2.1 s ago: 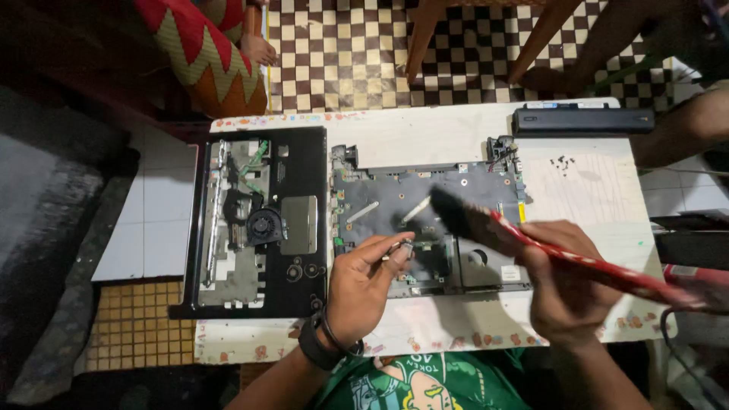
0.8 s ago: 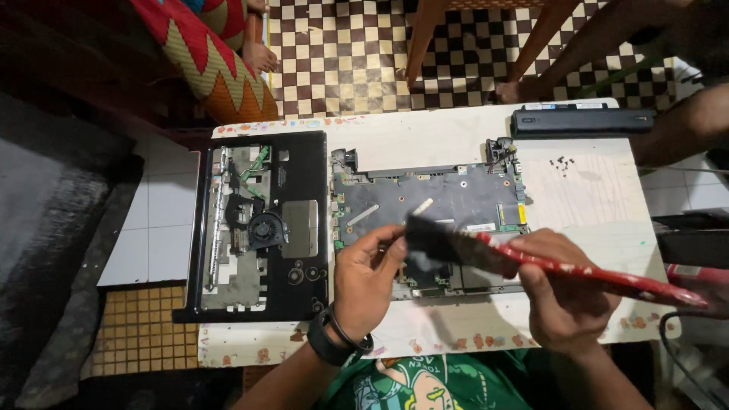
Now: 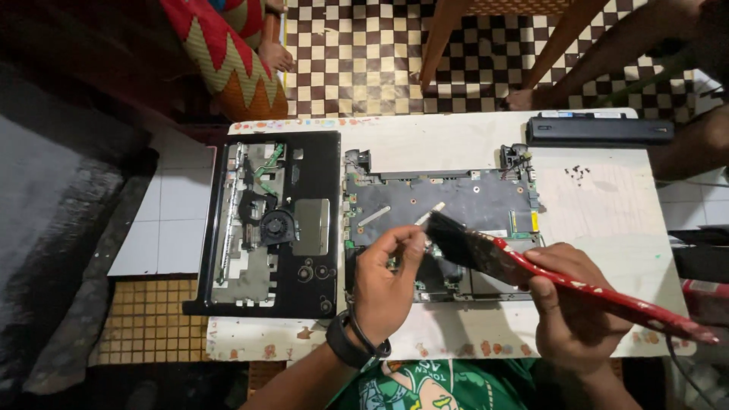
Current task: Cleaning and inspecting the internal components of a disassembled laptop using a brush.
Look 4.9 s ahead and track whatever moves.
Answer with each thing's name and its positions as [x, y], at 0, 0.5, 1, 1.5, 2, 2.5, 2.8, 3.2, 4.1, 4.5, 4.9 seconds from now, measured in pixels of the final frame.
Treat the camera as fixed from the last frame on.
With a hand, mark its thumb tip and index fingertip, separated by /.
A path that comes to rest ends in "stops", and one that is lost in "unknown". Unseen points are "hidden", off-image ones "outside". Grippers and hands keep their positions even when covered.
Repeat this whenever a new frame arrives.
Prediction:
left hand: [420, 239]/[425, 233] [431, 252]/[430, 243] [431, 251]/[429, 239] [433, 256]/[433, 247] [437, 256]/[430, 245] [432, 243]/[435, 236] [434, 246]/[435, 232] [432, 248]/[432, 231] [432, 245]/[441, 237] [429, 244]/[436, 242] [424, 247]/[430, 242]
right hand: [541, 277]/[535, 257] [551, 268]/[548, 248] [551, 298]/[539, 273] [567, 287]/[561, 263] [565, 266]/[566, 250] [553, 270]/[549, 251] [557, 279]/[551, 256] [566, 301]/[552, 273] [549, 277]/[542, 261] [571, 278]/[561, 252] [550, 260]/[544, 252]

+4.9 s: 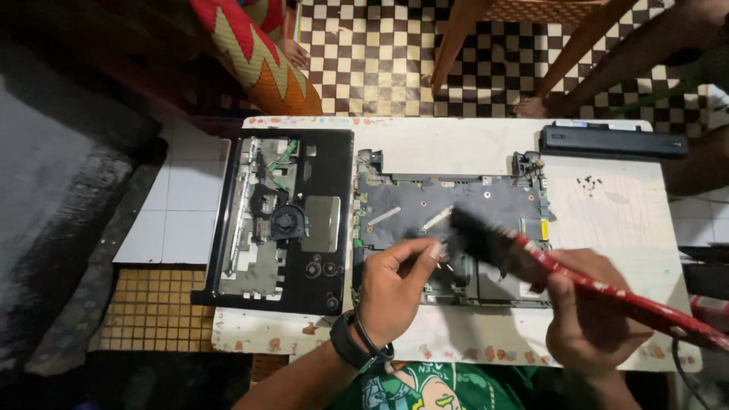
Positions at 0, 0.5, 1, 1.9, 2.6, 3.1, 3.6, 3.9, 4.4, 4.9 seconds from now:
left hand: [436, 250]/[441, 245] [372, 213]/[374, 200] [284, 169]/[281, 153] [290, 175]/[284, 159] [409, 324]/[401, 285] [399, 309]/[398, 296] [398, 307]/[403, 286] [406, 310]/[404, 288] [403, 309]/[403, 288] [409, 314]/[405, 288]
right hand: [562, 269]/[555, 261] [564, 263]/[564, 251] [554, 270]/[551, 257] [561, 266]/[558, 251] [442, 259]/[439, 213] [420, 230]/[404, 217] [456, 254]/[442, 221] [535, 262]/[502, 254] [580, 233]/[571, 211] [513, 252]/[502, 236]

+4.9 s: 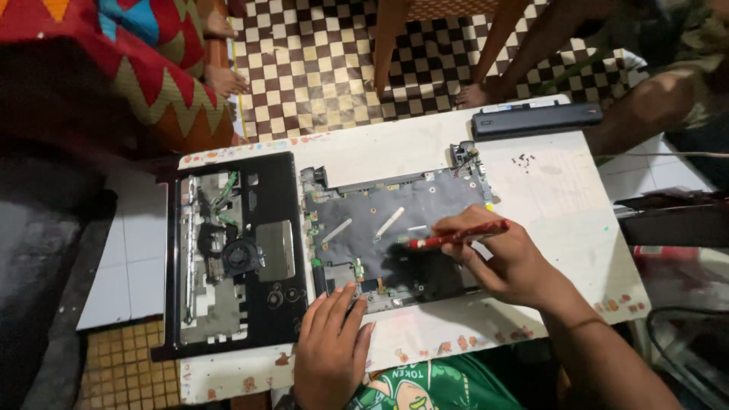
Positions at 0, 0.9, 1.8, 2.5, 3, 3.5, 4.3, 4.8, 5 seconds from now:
right hand: [451, 246]/[439, 232] [418, 274]/[410, 271] [448, 238]/[429, 223] [458, 212]/[452, 183] [452, 218]/[445, 186] [419, 218]/[410, 198] [376, 230]/[342, 210] [344, 259]/[322, 242] [341, 196]/[318, 179]

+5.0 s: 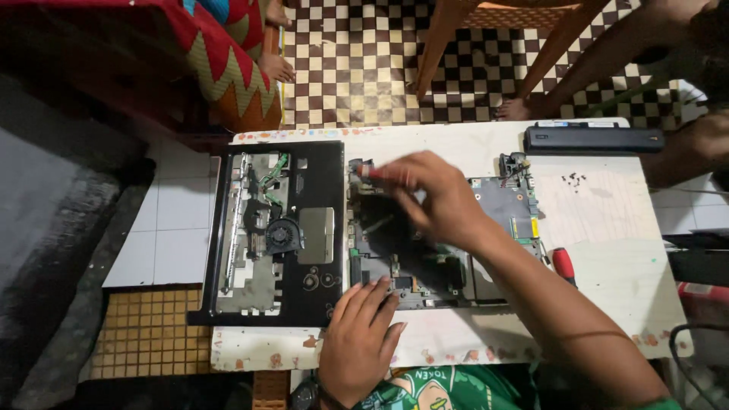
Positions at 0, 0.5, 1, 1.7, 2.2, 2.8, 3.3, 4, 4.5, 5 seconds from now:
left hand: [404, 323]/[398, 296] [403, 323]/[398, 296] [403, 324]/[397, 296] [402, 326]/[396, 295] [334, 292]/[339, 285] [391, 278]/[384, 243] [398, 267]/[392, 212] [378, 269]/[390, 207] [376, 267]/[390, 202] [375, 264]/[392, 201]
right hand: [394, 191]/[375, 170] [368, 151]/[374, 164] [367, 148]/[388, 161] [378, 141]/[387, 152] [404, 279]/[361, 269] [486, 279]/[468, 252] [567, 196]/[567, 188] [543, 269]/[533, 260] [528, 282]/[516, 274] [515, 293]/[509, 293]

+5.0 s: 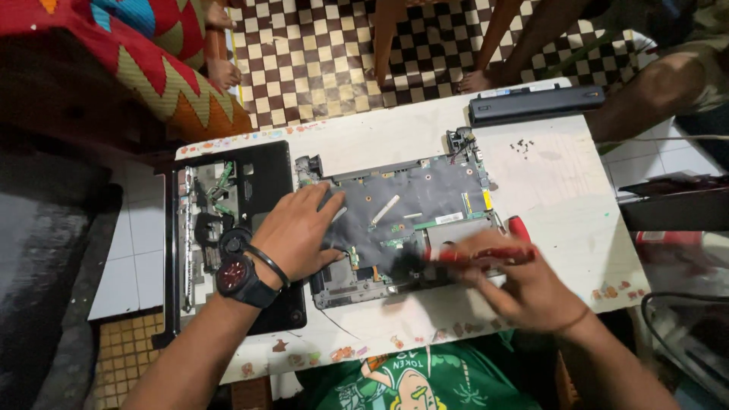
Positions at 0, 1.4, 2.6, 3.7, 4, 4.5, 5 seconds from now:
left hand: [336, 259]/[343, 194] [364, 282]/[370, 190] [368, 277]/[375, 188] [365, 267]/[393, 214] stops
right hand: [461, 270]/[455, 272] [475, 228]/[477, 239] [490, 243]/[490, 233] [556, 242]/[546, 211] [553, 246]/[537, 216] [559, 248]/[541, 217] [572, 251]/[540, 219]

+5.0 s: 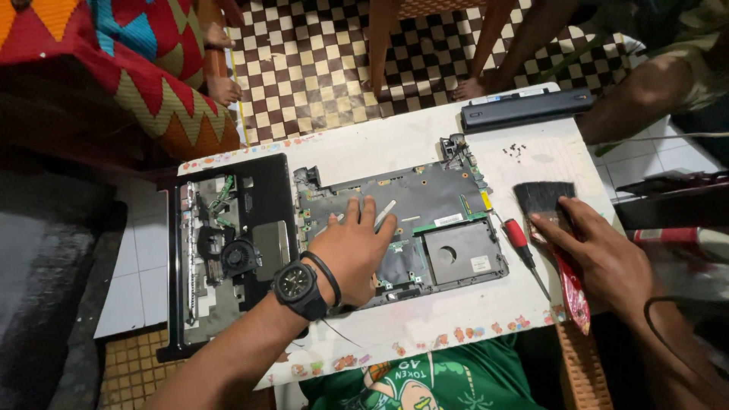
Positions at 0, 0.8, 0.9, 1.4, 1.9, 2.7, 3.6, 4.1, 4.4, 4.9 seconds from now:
left hand: [366, 276]/[391, 218] [364, 277]/[391, 217] [365, 280]/[388, 218] [365, 280]/[388, 216] [369, 284]/[388, 211] [351, 313]/[340, 214] [303, 246]/[335, 223] [319, 261]/[337, 231] [302, 249]/[328, 226] [298, 246]/[321, 222]
right hand: [570, 250]/[536, 219] [531, 219]/[529, 197] [511, 220]/[510, 191] [461, 226]/[444, 195] [444, 231]/[420, 197] [474, 214]/[438, 192] [472, 229]/[444, 206] [476, 226]/[445, 203] [465, 220]/[455, 185] [538, 242]/[577, 205]

